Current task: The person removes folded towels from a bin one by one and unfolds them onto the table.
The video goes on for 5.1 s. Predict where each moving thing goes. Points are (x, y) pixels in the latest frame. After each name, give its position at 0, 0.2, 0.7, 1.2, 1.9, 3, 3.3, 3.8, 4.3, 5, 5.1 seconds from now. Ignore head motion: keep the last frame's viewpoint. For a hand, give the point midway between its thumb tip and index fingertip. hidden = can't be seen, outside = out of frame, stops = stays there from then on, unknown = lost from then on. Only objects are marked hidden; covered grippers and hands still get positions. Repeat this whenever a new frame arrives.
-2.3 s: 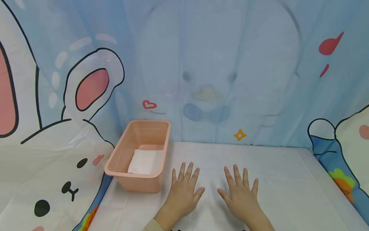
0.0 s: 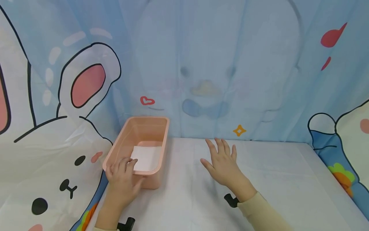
pink plastic bin: (140, 151) (140, 151) (139, 150) (140, 150) (149, 156) (156, 162) stops
white towel: (146, 158) (146, 158) (146, 158) (146, 158) (156, 165) (163, 172) (163, 173) (162, 174) (160, 175) (157, 175) (157, 175)
left hand: (153, 168) (150, 170) (145, 172) (146, 173) (156, 181) (163, 191) stops

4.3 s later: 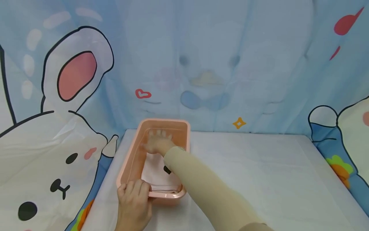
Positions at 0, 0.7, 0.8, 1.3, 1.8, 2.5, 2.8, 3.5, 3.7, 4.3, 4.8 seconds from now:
white towel: (159, 173) (156, 173) (156, 173) (156, 173) (156, 173) (155, 173) (156, 174) (157, 171) (158, 168) (159, 161) (160, 146)
right hand: (156, 136) (161, 143) (160, 144) (162, 149) (162, 152) (162, 156) (161, 158) (161, 156) (161, 154) (160, 147) (157, 134)

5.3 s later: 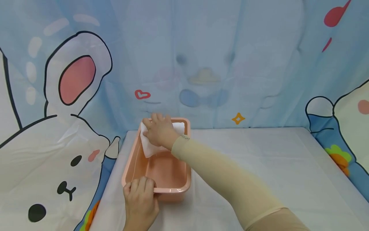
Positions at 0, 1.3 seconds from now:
white towel: (161, 138) (179, 116)
right hand: (158, 129) (177, 101)

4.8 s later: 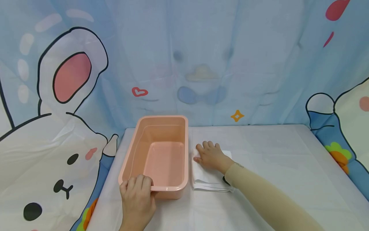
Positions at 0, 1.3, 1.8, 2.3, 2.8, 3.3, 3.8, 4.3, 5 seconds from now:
left hand: (162, 187) (169, 183) (192, 183) (226, 200) (226, 198) (221, 195) (222, 199) unknown
right hand: (206, 152) (208, 148) (206, 146) (203, 148) (203, 150) (206, 149) (207, 147) (211, 143) (210, 146)

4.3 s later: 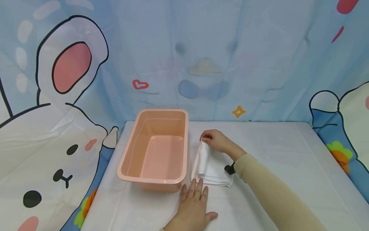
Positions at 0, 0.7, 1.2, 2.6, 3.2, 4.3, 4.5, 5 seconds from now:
right hand: (211, 139) (210, 142) (203, 151) (206, 158) (211, 151) (226, 139) (230, 136) (241, 134)

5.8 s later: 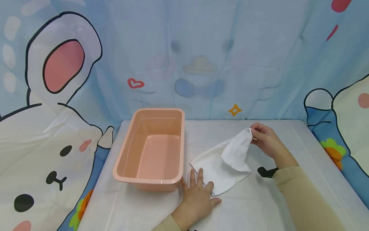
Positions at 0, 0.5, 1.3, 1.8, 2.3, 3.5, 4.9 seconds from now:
white towel: (225, 163) (228, 165) (228, 167) (226, 168) (225, 170) (231, 168) (239, 172)
left hand: (226, 191) (224, 191) (218, 188) (217, 187) (218, 188) (232, 200) (227, 199)
right hand: (258, 130) (264, 136) (269, 141) (273, 145) (251, 144) (271, 153) (292, 182)

